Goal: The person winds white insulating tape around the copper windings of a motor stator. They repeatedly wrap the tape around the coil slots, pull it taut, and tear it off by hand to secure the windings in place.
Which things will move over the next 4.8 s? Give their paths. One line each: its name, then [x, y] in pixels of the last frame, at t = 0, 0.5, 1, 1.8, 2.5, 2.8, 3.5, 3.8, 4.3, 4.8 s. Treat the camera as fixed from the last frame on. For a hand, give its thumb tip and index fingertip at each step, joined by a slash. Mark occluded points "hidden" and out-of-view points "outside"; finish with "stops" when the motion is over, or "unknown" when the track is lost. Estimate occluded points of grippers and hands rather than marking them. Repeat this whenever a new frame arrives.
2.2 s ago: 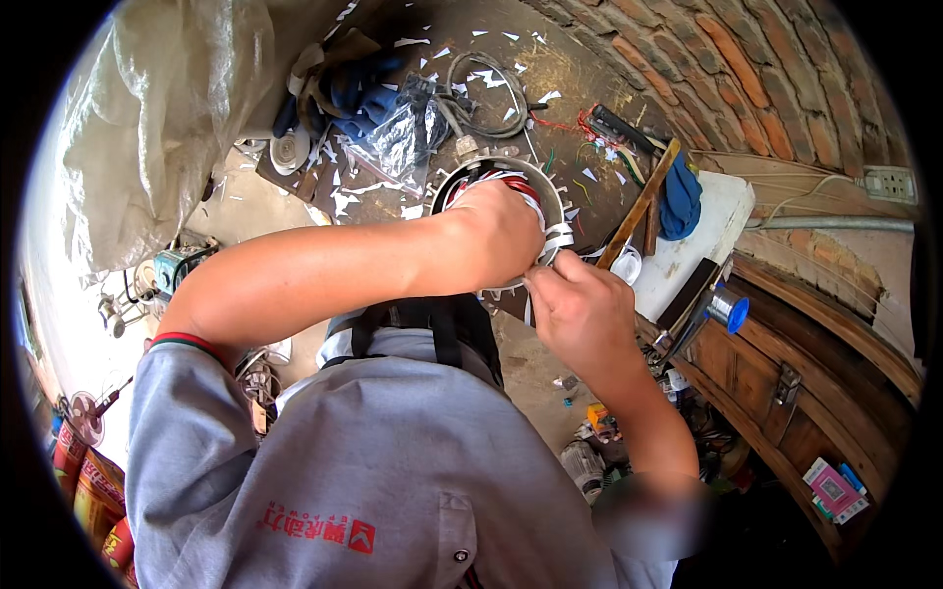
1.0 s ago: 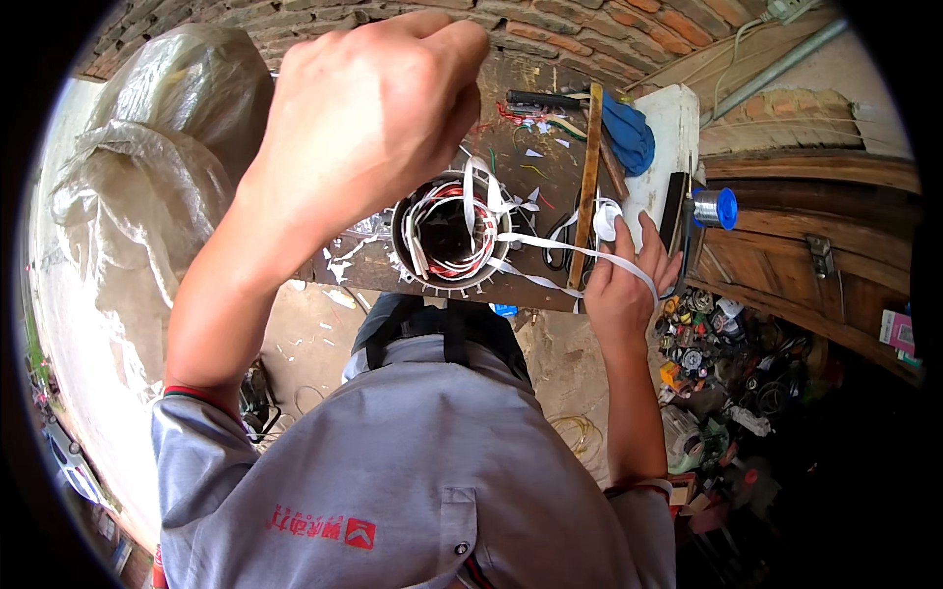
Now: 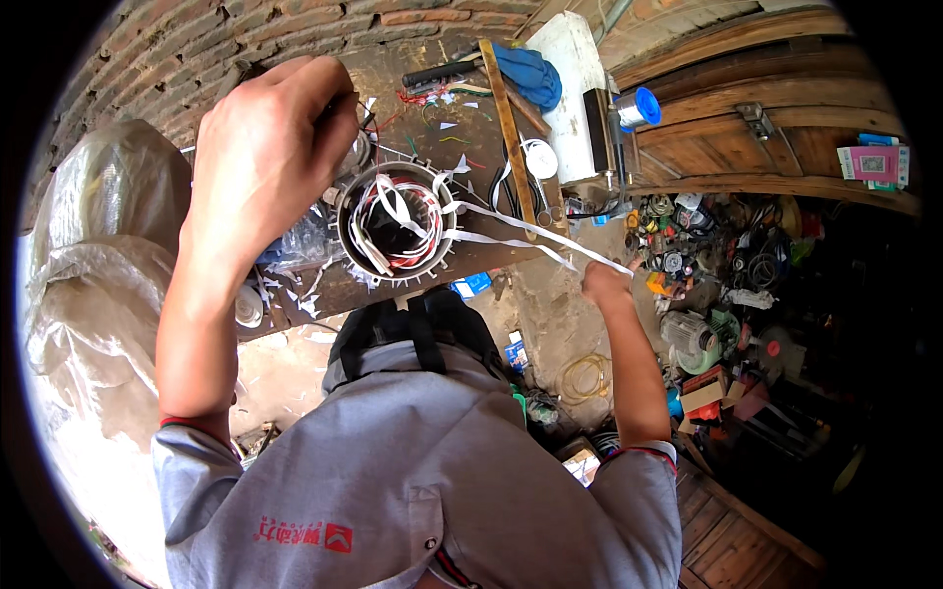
white insulating tape strip: [545, 236] [550, 259] [540, 180] [616, 289] [574, 326] [582, 270] [546, 251] [555, 246] [488, 247] [460, 223]
left hand: [344, 104]/[330, 99] outside outside [387, 207]/[374, 204] [393, 234]/[390, 233] [421, 251]/[417, 238] [382, 230]/[373, 237] [388, 231]/[379, 238] [405, 245]/[398, 234] [444, 265]/[439, 245]
right hand: [588, 290]/[592, 276] [621, 227]/[640, 176] [563, 158]/[569, 154] [841, 416]/[813, 438] [777, 437]/[772, 435] [756, 358]/[748, 361] [735, 258]/[728, 264] [689, 238]/[681, 255] [506, 251]/[499, 235] [447, 254]/[447, 262]

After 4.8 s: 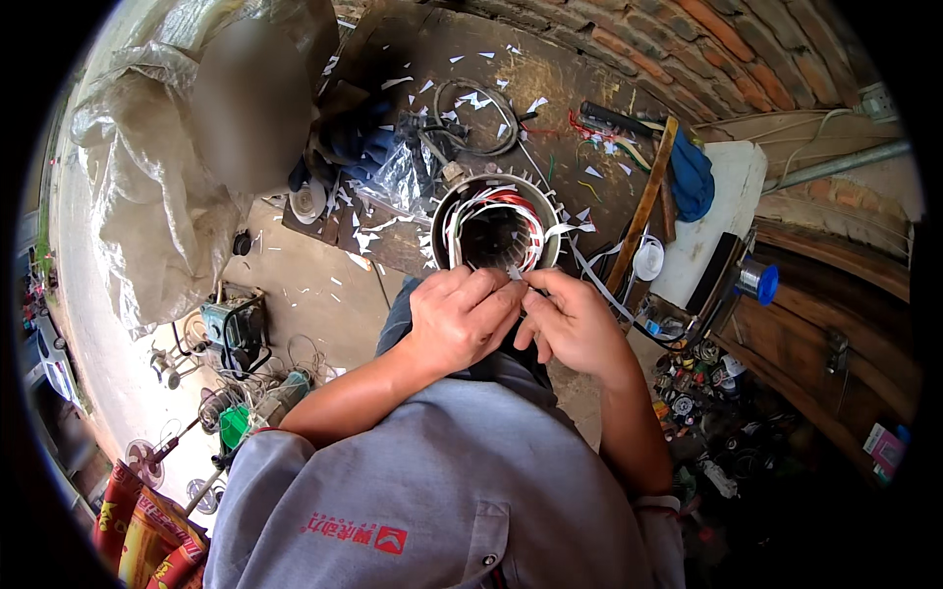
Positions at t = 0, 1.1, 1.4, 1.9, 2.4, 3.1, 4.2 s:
white insulating tape strip: [553, 277] [528, 289] [528, 292] [514, 299] [463, 347] [441, 330] [595, 443]
left hand: [512, 302]/[522, 285] [503, 317]/[508, 283] [501, 312]/[521, 272] [494, 304]/[521, 270] [482, 294]/[527, 267] [481, 294]/[526, 266] [327, 327]/[327, 325]
right hand: [521, 295]/[516, 299] [535, 293]/[537, 313] [532, 291]/[530, 305] [508, 309]/[515, 305] [443, 379]/[459, 387] [389, 371]/[409, 380] [788, 487]/[784, 489]

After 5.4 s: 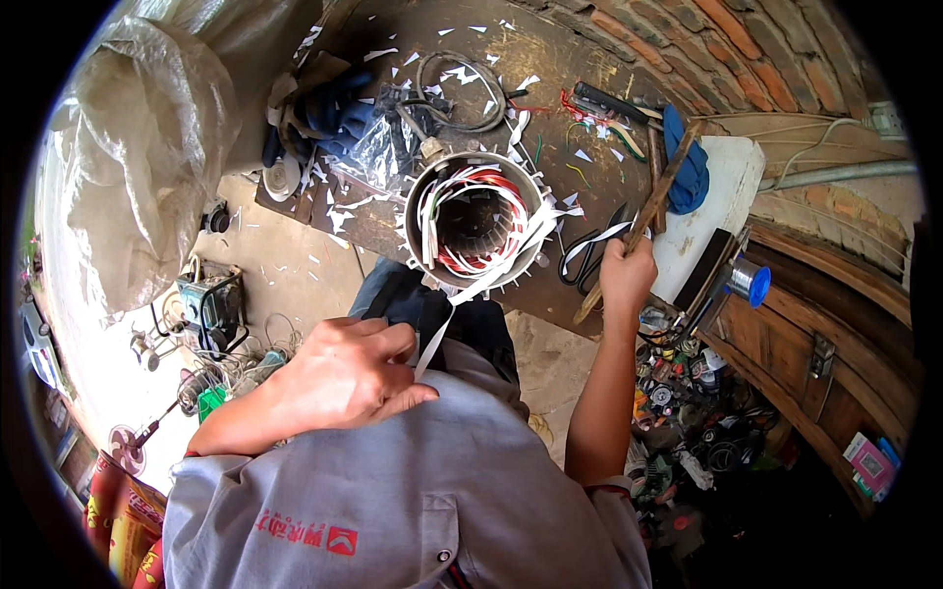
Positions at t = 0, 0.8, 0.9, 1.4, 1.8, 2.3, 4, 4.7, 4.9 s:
white insulating tape strip: [446, 324] [481, 306] [478, 302] [478, 296] [462, 300] [472, 312] [518, 268] [573, 306] [540, 305]
flat wooden stick: [644, 218] [693, 330] [691, 342] [666, 363] [741, 222] [619, 207] stops
left hand: [432, 411]/[390, 396] [487, 359]/[462, 352] [480, 344]/[459, 338] [464, 318]/[450, 314] [470, 364]/[468, 339] [509, 413]/[528, 388] [406, 286]/[414, 266] [452, 211]/[445, 204] [439, 209]/[437, 199]
right hand: [623, 244]/[628, 243] [559, 308]/[573, 291] [546, 309]/[556, 295] [533, 318]/[551, 298] [680, 232]/[675, 242] [528, 375]/[540, 316] [512, 298]/[518, 298] [539, 383]/[573, 386] [519, 370]/[556, 370]

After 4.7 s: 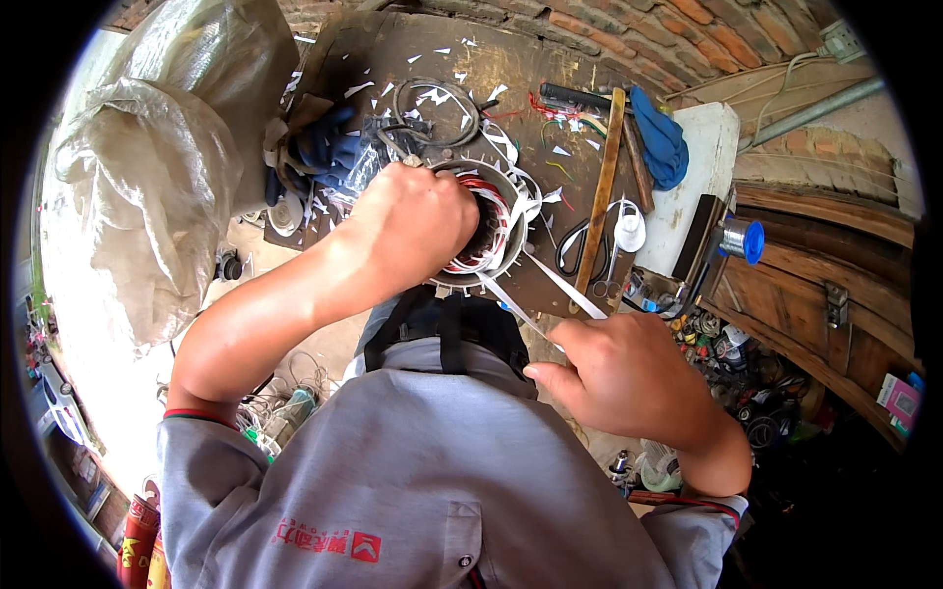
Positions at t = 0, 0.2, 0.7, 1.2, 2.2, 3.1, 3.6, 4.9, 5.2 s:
white insulating tape strip: [563, 287] [533, 292] [560, 261] [580, 125] [615, 353] [574, 424] [556, 410] [503, 270] [492, 262]
left hand: [440, 218]/[433, 213] [428, 218]/[425, 210] [441, 216]/[439, 203] [403, 92]/[391, 85] [476, 265]/[485, 247] [469, 228]/[457, 221] [460, 235]/[456, 231] [463, 248]/[455, 240] [451, 239]/[456, 229]
right hand: [540, 364]/[574, 364] [521, 356]/[559, 352] [602, 263]/[654, 273] [671, 166]/[596, 73] [719, 429]/[706, 413] outside outside/[648, 582] [493, 266]/[501, 258] [489, 267]/[500, 246]

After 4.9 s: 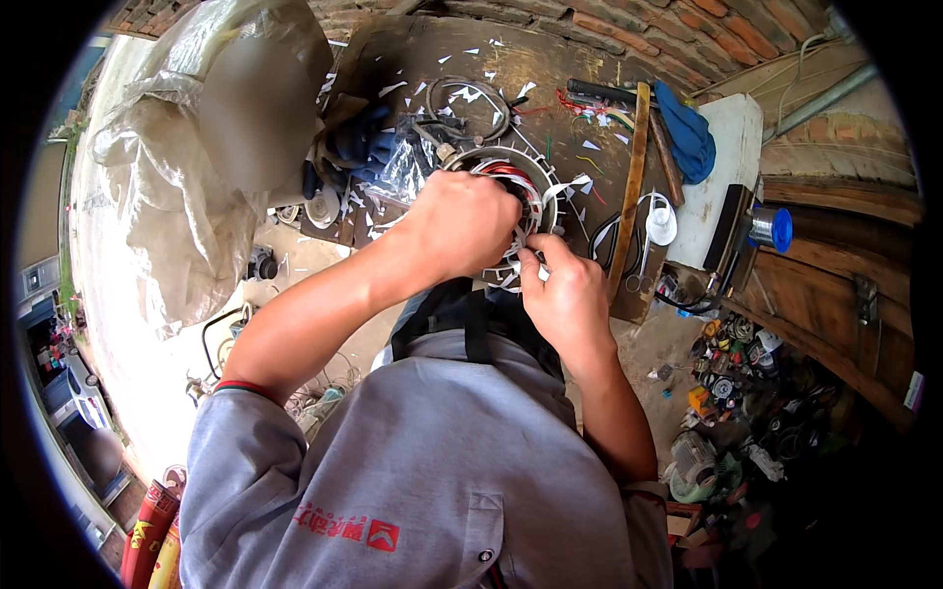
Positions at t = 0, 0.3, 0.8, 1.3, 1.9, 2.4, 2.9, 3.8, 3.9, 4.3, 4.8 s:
white insulating tape strip: [533, 258] [523, 250] [510, 253] [509, 265] [514, 275] [520, 274] [514, 275] [520, 274] [516, 265] [457, 291] [422, 275]
left hand: [494, 236]/[486, 229] [482, 228]/[488, 219] [481, 240]/[481, 232] [476, 290]/[492, 244] [472, 279]/[483, 266] [477, 280]/[491, 262] [477, 282]/[493, 265] [475, 275]/[515, 251] [476, 272]/[515, 249] [476, 262]/[519, 239] [473, 258]/[512, 241]
right hand: [524, 253]/[532, 246] [519, 254]/[530, 234] [506, 246]/[513, 248] [508, 277]/[511, 286] [517, 247]/[514, 261] [533, 275]/[530, 286] [528, 270]/[522, 281] [509, 280]/[528, 274] [501, 275]/[519, 268] [433, 306]/[433, 313] [355, 317]/[369, 321]

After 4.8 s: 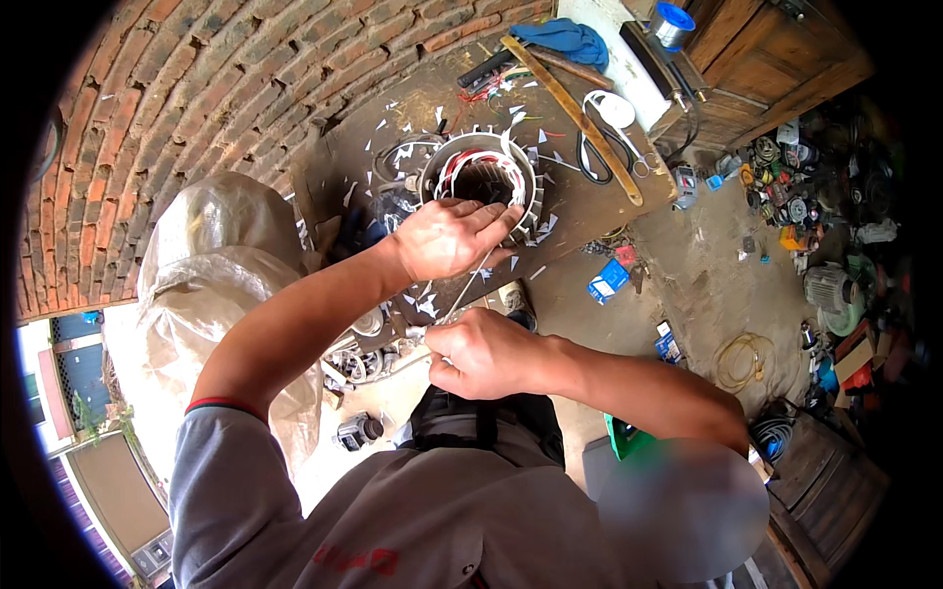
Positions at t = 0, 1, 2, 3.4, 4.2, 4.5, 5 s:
white insulating tape strip: [469, 287] [613, 173] [568, 217] [548, 142] [542, 227] [539, 221] [529, 230]
left hand: [501, 250]/[516, 208] [526, 237]/[494, 222] [630, 253]/[621, 251] [496, 229]/[483, 218] [461, 174]/[454, 173] [420, 139]/[410, 145] [448, 132]/[435, 137]
right hand: [440, 363]/[454, 358] [672, 174]/[669, 199] [662, 229]/[653, 216] [552, 181]/[547, 174] [553, 238]/[543, 223] [551, 228]/[549, 205] [531, 256]/[528, 237]

